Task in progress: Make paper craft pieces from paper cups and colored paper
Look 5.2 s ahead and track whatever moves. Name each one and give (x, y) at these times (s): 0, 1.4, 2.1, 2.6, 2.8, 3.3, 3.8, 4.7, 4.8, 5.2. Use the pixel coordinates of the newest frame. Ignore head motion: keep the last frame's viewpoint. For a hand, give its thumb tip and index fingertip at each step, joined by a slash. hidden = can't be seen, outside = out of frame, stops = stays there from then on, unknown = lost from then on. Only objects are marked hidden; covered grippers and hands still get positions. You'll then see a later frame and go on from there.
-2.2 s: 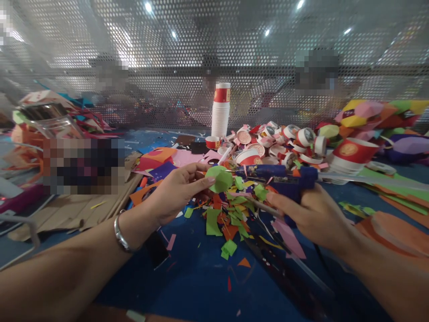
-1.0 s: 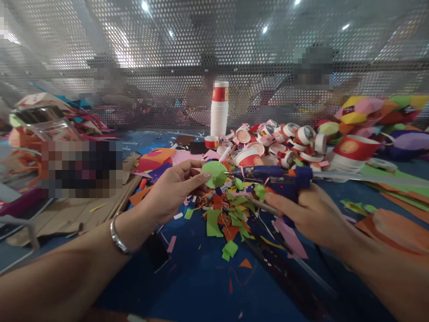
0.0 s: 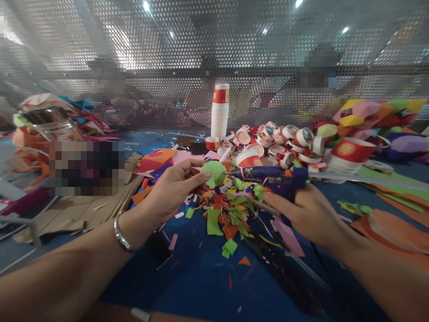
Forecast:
cup-base craft with green paper disc: (214, 174) (214, 166) (217, 166) (205, 176) (202, 179) (204, 184) (204, 184) (207, 184) (207, 186) (210, 195)
blue hot glue gun: (280, 181) (331, 194) (323, 201) (317, 206) stops
left hand: (212, 172)/(209, 166) (209, 168)/(210, 163) (211, 166)/(213, 165) (200, 176)/(203, 174) (198, 179)/(201, 175) (199, 183)/(202, 180) (202, 185)/(205, 180) (204, 186)/(204, 184) (205, 188)/(204, 185) (210, 197)/(208, 193)
right hand: (264, 190)/(278, 205) (312, 193)/(322, 209) (261, 218)/(259, 218) (237, 244)/(231, 239) (233, 251)/(231, 249) (229, 239)/(231, 244) (228, 226)/(232, 230) (227, 224)/(232, 222) (229, 222)/(233, 220) (236, 203)/(239, 200)

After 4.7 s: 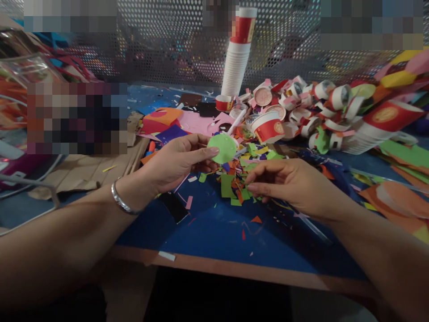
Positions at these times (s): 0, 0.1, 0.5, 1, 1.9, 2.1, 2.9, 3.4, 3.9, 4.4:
cup-base craft with green paper disc: (222, 148) (222, 151) (226, 160) (237, 173) (240, 185) (241, 187) (241, 188) (242, 189) (234, 162) (219, 141)
small green paper scrap: hidden hidden hidden (253, 161) (245, 167) (245, 169) (246, 170) (246, 171) (237, 147) (219, 127)
left hand: (219, 151)/(217, 149) (220, 153)/(218, 150) (226, 163)/(223, 158) (239, 186)/(228, 174) (247, 207)/(237, 186) (248, 210)/(236, 188) (250, 212)/(238, 190) (250, 215)/(242, 191) (233, 176)/(231, 164) (217, 152)/(213, 142)
right hand: (244, 188)/(246, 187) (245, 187)/(247, 185) (256, 169)/(257, 166) (257, 162)/(256, 157) (247, 167)/(245, 164) (246, 168)/(245, 166) (245, 171)/(246, 167) (245, 172)/(245, 167) (261, 153)/(258, 156) (250, 188)/(249, 188)

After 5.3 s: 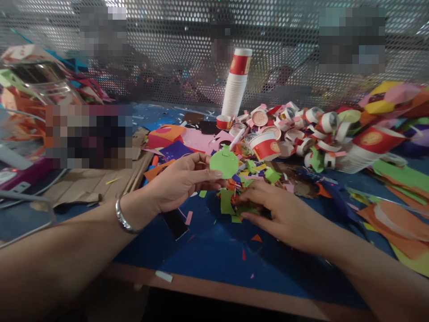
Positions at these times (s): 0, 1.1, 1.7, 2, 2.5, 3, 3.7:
cup-base craft with green paper disc: (224, 164) (236, 185) (237, 187) (237, 188) (237, 192) (237, 187) (237, 196)
small green paper scrap: (226, 151) (240, 169) (242, 171) (242, 172) (244, 176) (241, 173) (231, 183)
small green paper scrap: (237, 218) (255, 180) (252, 180) (251, 180) (250, 184) (253, 182) (248, 191)
left hand: (222, 174)/(217, 166) (241, 203)/(234, 180) (243, 207)/(233, 186) (244, 208)/(232, 189) (243, 213)/(234, 193) (241, 206)/(231, 187) (244, 204)/(236, 183)
right hand: (244, 213)/(238, 206) (256, 177)/(260, 177) (254, 180)/(254, 176) (252, 181)/(251, 175) (250, 185)/(248, 181) (250, 187)/(247, 180) (246, 199)/(247, 199)

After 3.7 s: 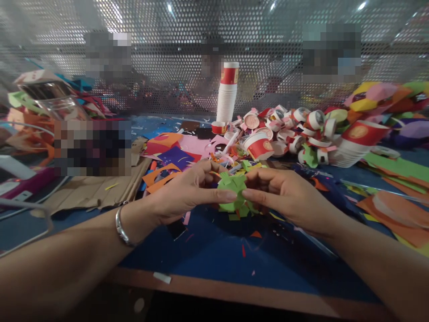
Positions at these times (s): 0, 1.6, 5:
cup-base craft with green paper disc: (231, 191) (219, 171) (224, 182)
blue hot glue gun: (329, 188) (329, 188) (316, 202)
small green paper scrap: (225, 178) (213, 160) hidden
left hand: (238, 196)/(230, 178) (218, 174)/(217, 166) (229, 188)/(223, 173)
right hand: (240, 192)/(242, 193) (322, 187)/(331, 186) (285, 211)/(285, 228)

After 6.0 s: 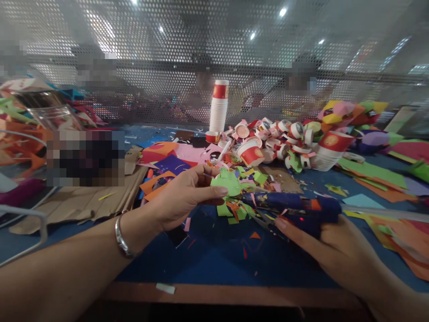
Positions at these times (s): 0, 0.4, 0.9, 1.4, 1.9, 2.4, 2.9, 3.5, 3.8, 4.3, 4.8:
cup-base craft with green paper disc: (227, 184) (228, 184) (226, 185) (225, 183) (221, 172) (222, 174) (220, 173) (222, 176) (221, 174) (221, 177) (226, 183)
blue hot glue gun: (304, 211) (305, 212) (304, 213) (316, 191) (326, 173) (319, 175) (316, 179) (312, 183) stops
small green paper strip: hidden hidden hidden hidden hidden hidden (244, 213) (244, 218) (249, 208) (246, 187) (245, 185)
left hand: (230, 190)/(222, 178) (231, 190)/(222, 178) (231, 192)/(221, 178) (228, 187)/(220, 176) (219, 175)/(215, 167) (219, 176)/(215, 166) (218, 176)/(214, 164) (219, 179)/(214, 166) (219, 178)/(215, 166) (223, 182)/(216, 169) (230, 189)/(221, 174)
right hand: (277, 219)/(282, 239) (278, 219)/(272, 226) (279, 222)/(275, 229) unknown

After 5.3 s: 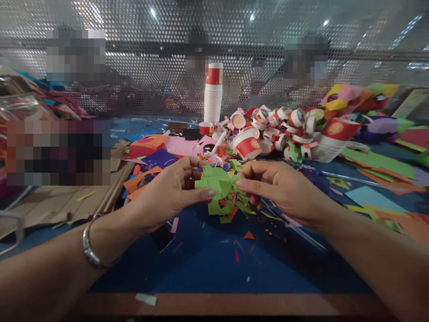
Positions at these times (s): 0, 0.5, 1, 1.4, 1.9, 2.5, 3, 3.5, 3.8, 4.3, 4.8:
cup-base craft with green paper disc: (217, 182) (219, 186) (219, 187) (214, 178) (214, 182) (215, 182) (220, 190) (223, 193) (226, 196) (227, 206) (219, 199)
small green paper strip: (234, 182) (231, 187) (231, 188) (227, 175) (226, 184) (226, 186) hidden hidden hidden hidden hidden
left hand: (220, 191)/(211, 173) (222, 195)/(213, 172) (223, 197)/(214, 174) (219, 187)/(212, 168) (226, 192)/(210, 166) (225, 193)/(211, 166) (230, 201)/(218, 174) (225, 203)/(222, 177) (225, 203)/(220, 186) (226, 202)/(234, 191) (221, 189)/(226, 186)
right hand: (232, 185)/(241, 189) (227, 192)/(238, 196) (228, 192)/(240, 197) (229, 191)/(238, 196) (223, 186)/(233, 194) (220, 186)/(235, 194) (226, 178)/(233, 182) (230, 174)/(234, 181) (230, 174)/(233, 183) (227, 183)/(232, 190) (228, 179)/(232, 189)

